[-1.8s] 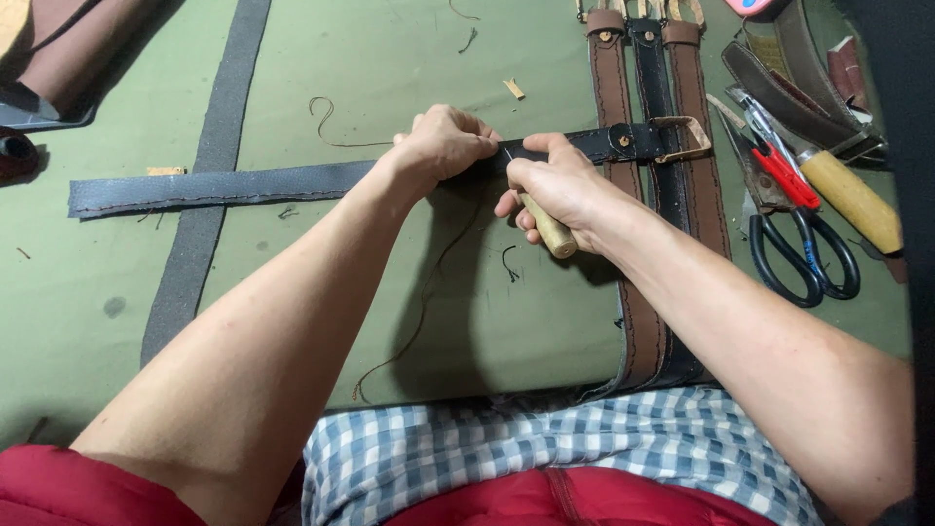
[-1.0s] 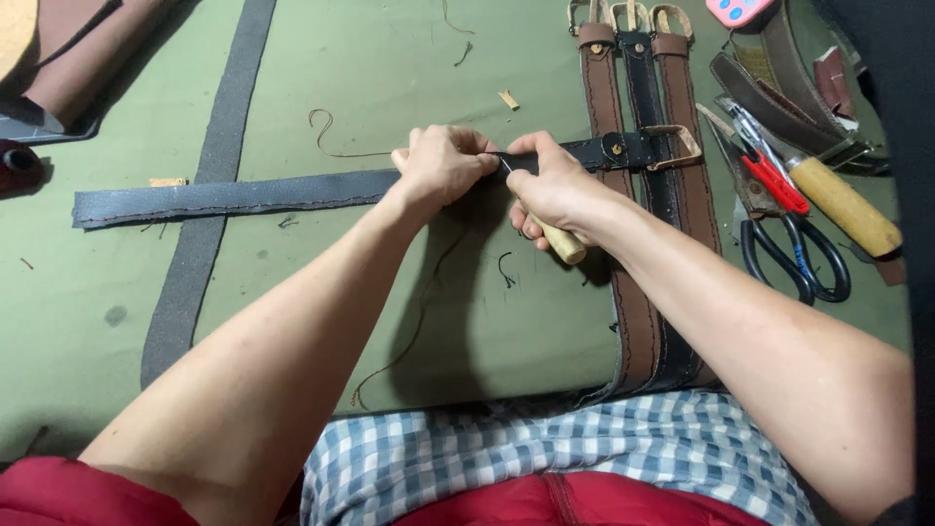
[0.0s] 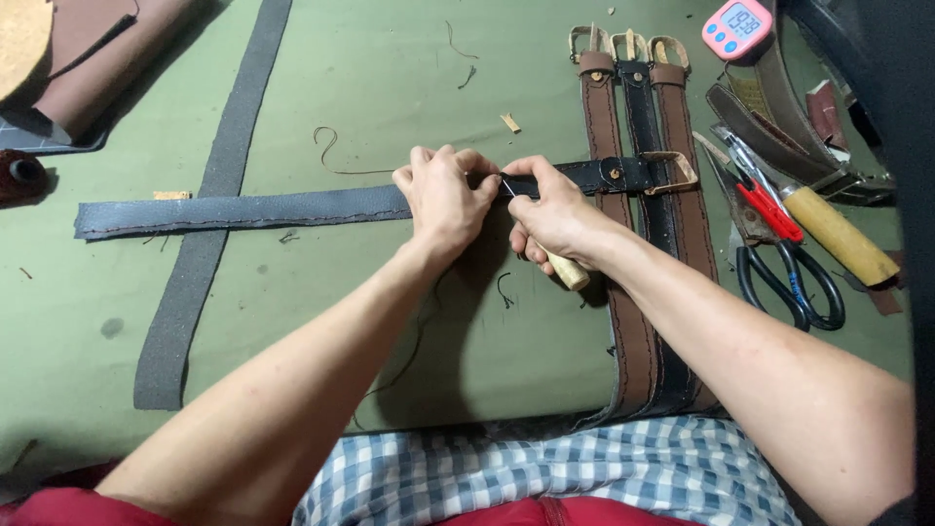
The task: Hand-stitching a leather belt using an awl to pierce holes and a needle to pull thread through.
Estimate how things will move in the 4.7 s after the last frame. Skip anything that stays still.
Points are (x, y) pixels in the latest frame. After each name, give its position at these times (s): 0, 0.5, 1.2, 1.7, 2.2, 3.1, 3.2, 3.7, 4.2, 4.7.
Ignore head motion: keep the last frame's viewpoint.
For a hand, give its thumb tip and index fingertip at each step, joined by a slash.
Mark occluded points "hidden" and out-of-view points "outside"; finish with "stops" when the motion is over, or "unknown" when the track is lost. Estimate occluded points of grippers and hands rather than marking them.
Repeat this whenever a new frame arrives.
black leather belt with buckle: (383, 202) (384, 203) (386, 204) (390, 203) (388, 205) (386, 204) (371, 205) (412, 203) (404, 200) (418, 198)
awl with pale wooden handle: (554, 259) (554, 263) (540, 258) (529, 212) stops
long brown stitching thread: (356, 172) (356, 172) (356, 172) (356, 172) (356, 172) (356, 172) (356, 172) (341, 151) (342, 136) (339, 128)
left hand: (494, 184)/(490, 179) (495, 190)/(487, 190) (500, 184)/(493, 181) (500, 183)/(495, 181) (499, 183)/(495, 181) (462, 152)/(475, 164) (471, 158)/(477, 151) (491, 168)/(492, 162) (483, 161)/(483, 156) (513, 159)/(511, 147)
right hand: (519, 206)/(505, 173) (515, 208)/(506, 179) (514, 202)/(532, 164) (525, 222)/(532, 170) (521, 210)/(527, 172) (517, 205)/(522, 177) (519, 205)/(524, 175) (524, 202)/(525, 174) (514, 207)/(519, 181) (519, 203)/(522, 181)

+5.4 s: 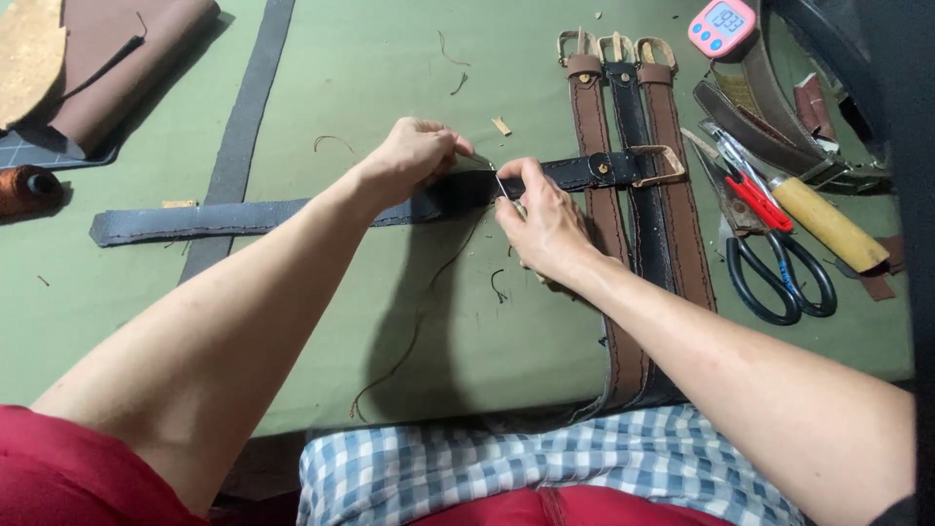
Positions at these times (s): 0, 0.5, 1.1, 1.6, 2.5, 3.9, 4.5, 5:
black leather belt with buckle: (409, 209) (380, 210) (376, 212) (364, 213) (354, 211) (357, 212) (374, 211) (374, 210)
awl with pale wooden handle: (516, 209) (518, 210) (531, 249) (533, 244) (540, 236) (548, 239) (539, 256) (532, 259)
long brown stitching thread: (348, 146) (369, 167) stops
left hand: (454, 144)/(465, 152) (485, 179)/(485, 174) (485, 180)/(487, 173) (484, 180)/(484, 178) (483, 176)/(490, 175) (479, 183)/(492, 177) (489, 186)/(487, 180) (487, 187)/(487, 179)

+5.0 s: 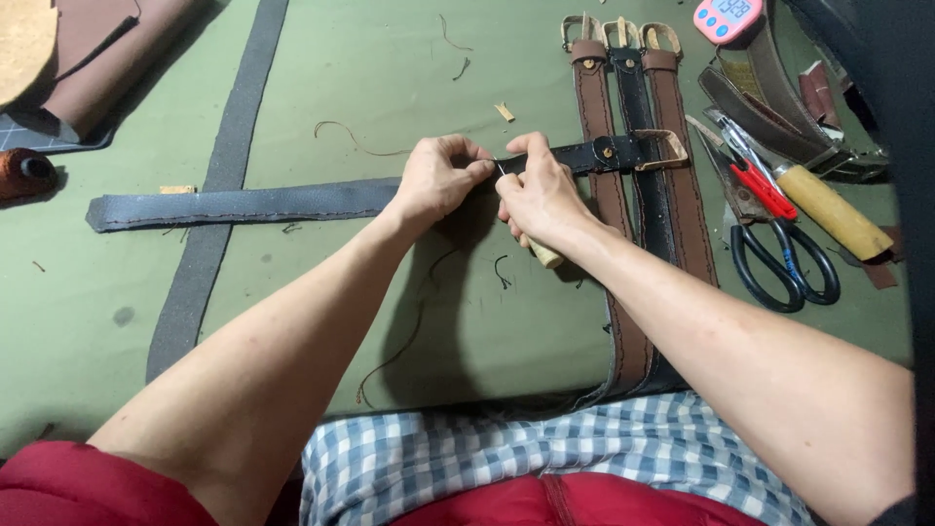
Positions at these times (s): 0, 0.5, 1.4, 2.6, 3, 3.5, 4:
black leather belt with buckle: (375, 196) (348, 197) (424, 175) (380, 189) stops
awl with pale wooden handle: (535, 244) (519, 193) (525, 191) (531, 237) stops
long brown stitching thread: (370, 152) (362, 152) (366, 120) (381, 123) (376, 122) (375, 121) (385, 118)
left hand: (489, 172)/(489, 164) (480, 149)/(478, 147) (509, 137)/(499, 144) (498, 155)/(493, 151) (496, 156)/(489, 154) stops
right hand: (510, 179)/(512, 157) (513, 189)/(518, 145) (511, 186)/(528, 147) (506, 179)/(510, 163) stops

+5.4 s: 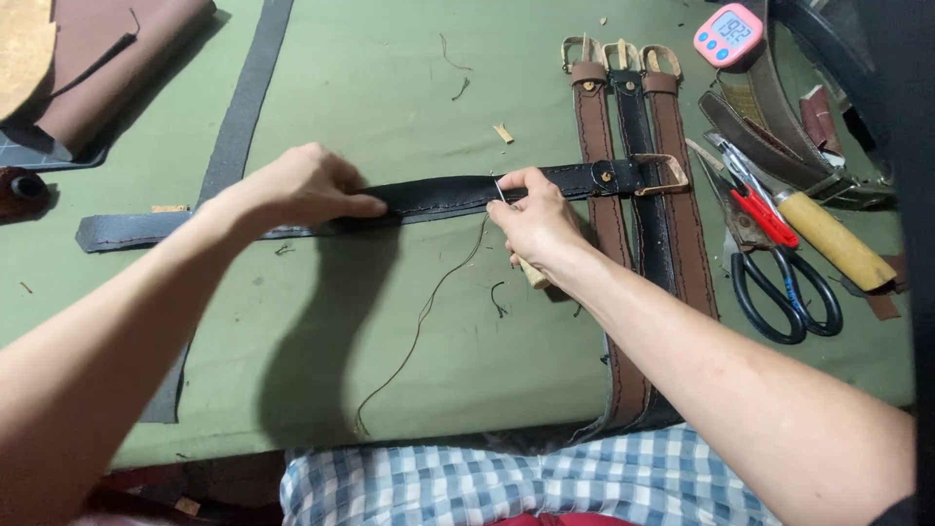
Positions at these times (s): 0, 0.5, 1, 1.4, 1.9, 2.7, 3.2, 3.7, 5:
black leather belt with buckle: (397, 202) (381, 203) (359, 206) (355, 210) (360, 209) (356, 208) (372, 207) stops
awl with pale wooden handle: (526, 266) (526, 266) (526, 269) (525, 269) (527, 270) (527, 264) (527, 266) (530, 259) (531, 236)
long brown stitching thread: (431, 297) (431, 297) (439, 283) (437, 281) (431, 288) (276, 191) (350, 191) stops
left hand: (378, 212)/(359, 208) (252, 211)/(224, 205) (490, 178)/(492, 158) (489, 181)/(485, 180) (487, 173)/(481, 181) (483, 171)/(479, 171) (486, 185)/(485, 177) (481, 183)/(482, 178) (488, 191)/(482, 180)
right hand: (497, 210)/(501, 194) (495, 206)/(501, 189) (496, 211)/(501, 193) (494, 211)/(499, 189) (494, 212)/(497, 190) (497, 207)/(500, 187) (498, 204)/(499, 187) (506, 195)/(502, 186) (523, 190)/(513, 174)

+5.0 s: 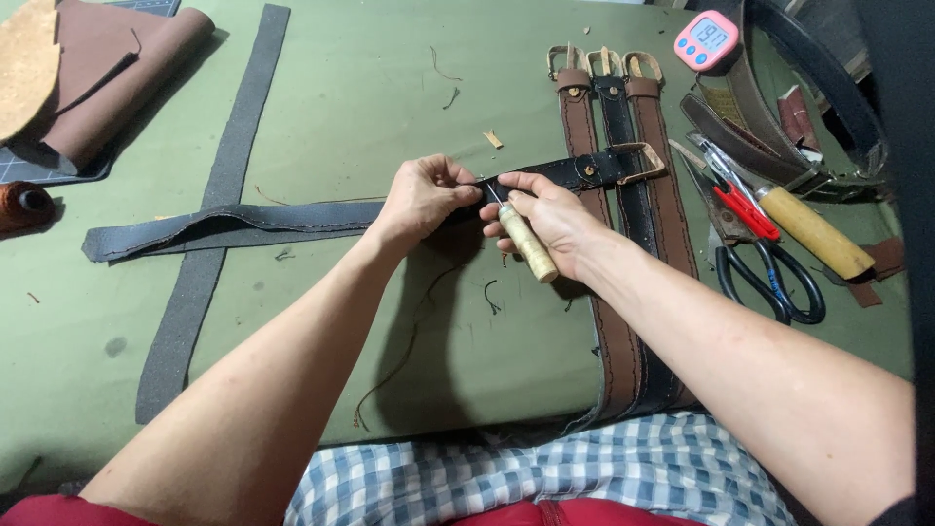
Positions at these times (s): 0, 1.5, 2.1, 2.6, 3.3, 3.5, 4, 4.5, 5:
awl with pale wooden handle: (523, 238) (522, 275) (518, 263) (514, 262) (514, 245) (514, 235) (516, 252) (525, 247) (525, 252)
right hand: (514, 195)/(504, 179) (496, 208)/(496, 187) (498, 215)/(496, 192) (497, 217)/(494, 194) (499, 209)/(500, 187) (498, 204)/(498, 191) (495, 212)/(491, 176) (513, 213)/(497, 175) (510, 212)/(488, 180)

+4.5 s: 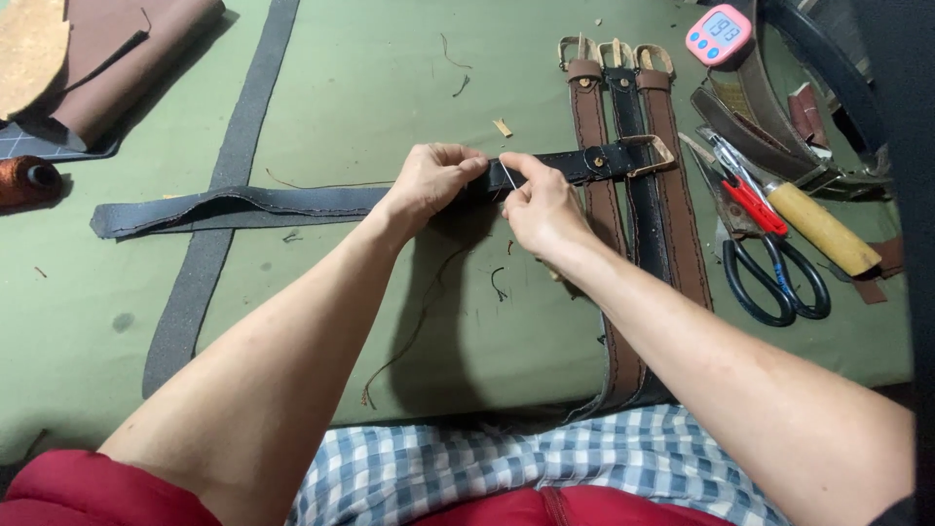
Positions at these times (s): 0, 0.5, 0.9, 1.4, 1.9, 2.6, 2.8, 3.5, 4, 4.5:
awl with pale wooden handle: (532, 234) (532, 238) (540, 259) (528, 230) (535, 235) (529, 235) (530, 234) (532, 237) (535, 239) (547, 237)

